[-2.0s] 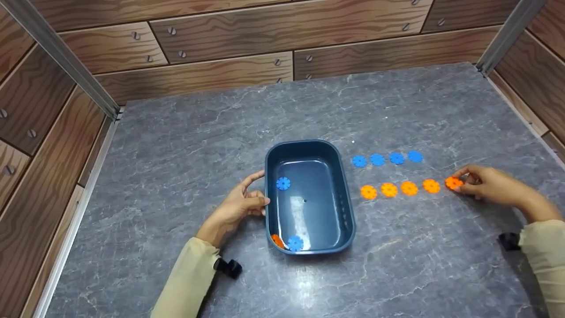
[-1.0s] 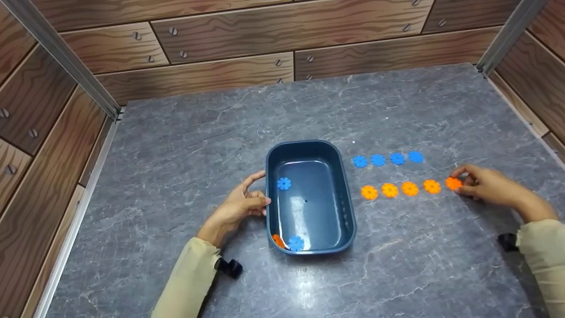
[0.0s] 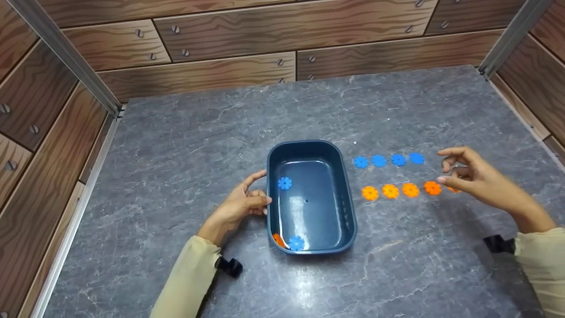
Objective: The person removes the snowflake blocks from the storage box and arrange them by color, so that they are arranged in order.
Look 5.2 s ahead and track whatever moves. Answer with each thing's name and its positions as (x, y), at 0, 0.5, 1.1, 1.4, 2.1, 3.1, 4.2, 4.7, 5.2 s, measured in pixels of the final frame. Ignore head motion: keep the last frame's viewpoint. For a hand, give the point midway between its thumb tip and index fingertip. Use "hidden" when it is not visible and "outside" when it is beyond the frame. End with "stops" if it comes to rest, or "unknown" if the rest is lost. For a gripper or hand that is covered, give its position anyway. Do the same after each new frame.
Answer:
blue snowflake block: (297, 243) (297, 243) (297, 243) (297, 243) (297, 243) (297, 243) (297, 243) (300, 231) (312, 209)
right hand: (441, 173) (410, 179) (366, 190) (347, 198) (314, 220) (306, 244) (306, 244) (309, 234) (321, 212)

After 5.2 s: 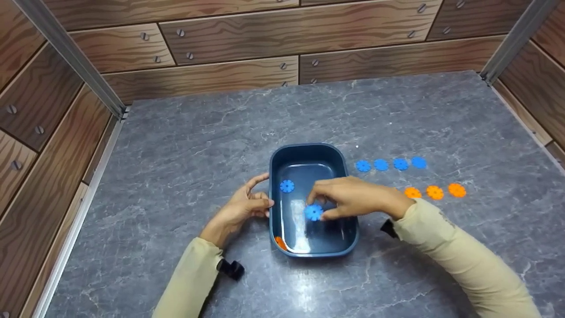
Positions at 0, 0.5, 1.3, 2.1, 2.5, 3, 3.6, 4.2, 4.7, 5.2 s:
blue snowflake block: (314, 212) (347, 186) (388, 162) (422, 152) (433, 153) (441, 156) (444, 157) (441, 162) stops
right hand: (323, 215) (354, 191) (392, 168) (427, 159) (437, 159) (444, 162) (446, 163) stops

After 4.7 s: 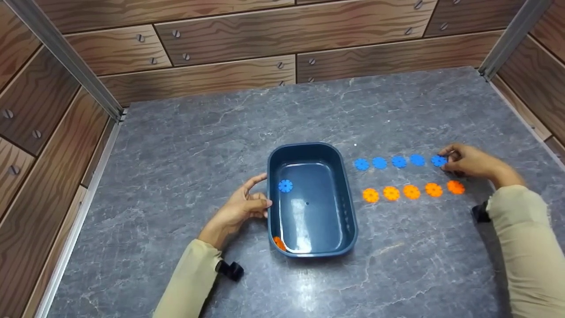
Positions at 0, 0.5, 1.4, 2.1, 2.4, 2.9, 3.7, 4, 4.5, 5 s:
right hand: (443, 165) (444, 164) (454, 146) (434, 138) (417, 138) (388, 144) (331, 155) (314, 159) (302, 166) (295, 179)

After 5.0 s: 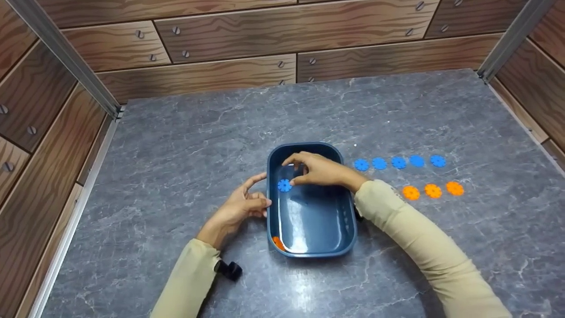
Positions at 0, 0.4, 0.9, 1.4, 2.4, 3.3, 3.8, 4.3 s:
blue snowflake block: (284, 185) (284, 185) (284, 185) (287, 189) (287, 187) (317, 152) (350, 137) (391, 130)
right hand: (295, 179) (294, 189) (293, 191) (296, 193) (295, 189) (324, 158) (356, 144) (394, 138)

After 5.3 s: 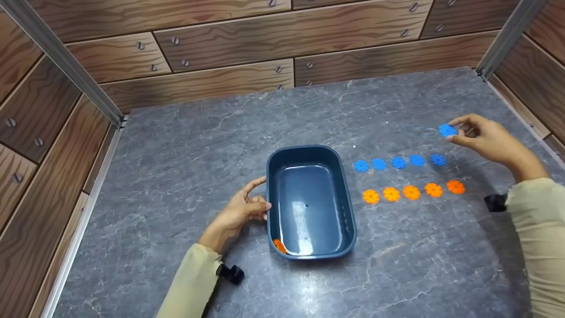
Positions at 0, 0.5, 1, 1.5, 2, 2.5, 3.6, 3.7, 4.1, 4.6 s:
blue snowflake block: (448, 131) (457, 137) (458, 146) (458, 156) stops
right hand: (450, 136) (458, 143) (461, 151) (461, 160) (461, 162) (461, 163) (449, 144) (443, 144) (422, 147) (378, 170)

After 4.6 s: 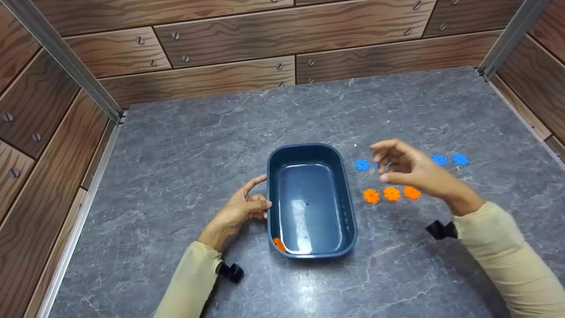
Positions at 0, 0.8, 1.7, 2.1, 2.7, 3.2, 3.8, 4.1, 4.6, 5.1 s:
orange snowflake block: (278, 244) (278, 244) (278, 244) (278, 244) (279, 244) (280, 245) (282, 244) (286, 235) (301, 207) (340, 179)
right hand: (380, 169) (314, 217) (290, 239) (291, 245) (291, 246) (292, 247) (294, 246) (296, 237) (310, 212) (347, 185)

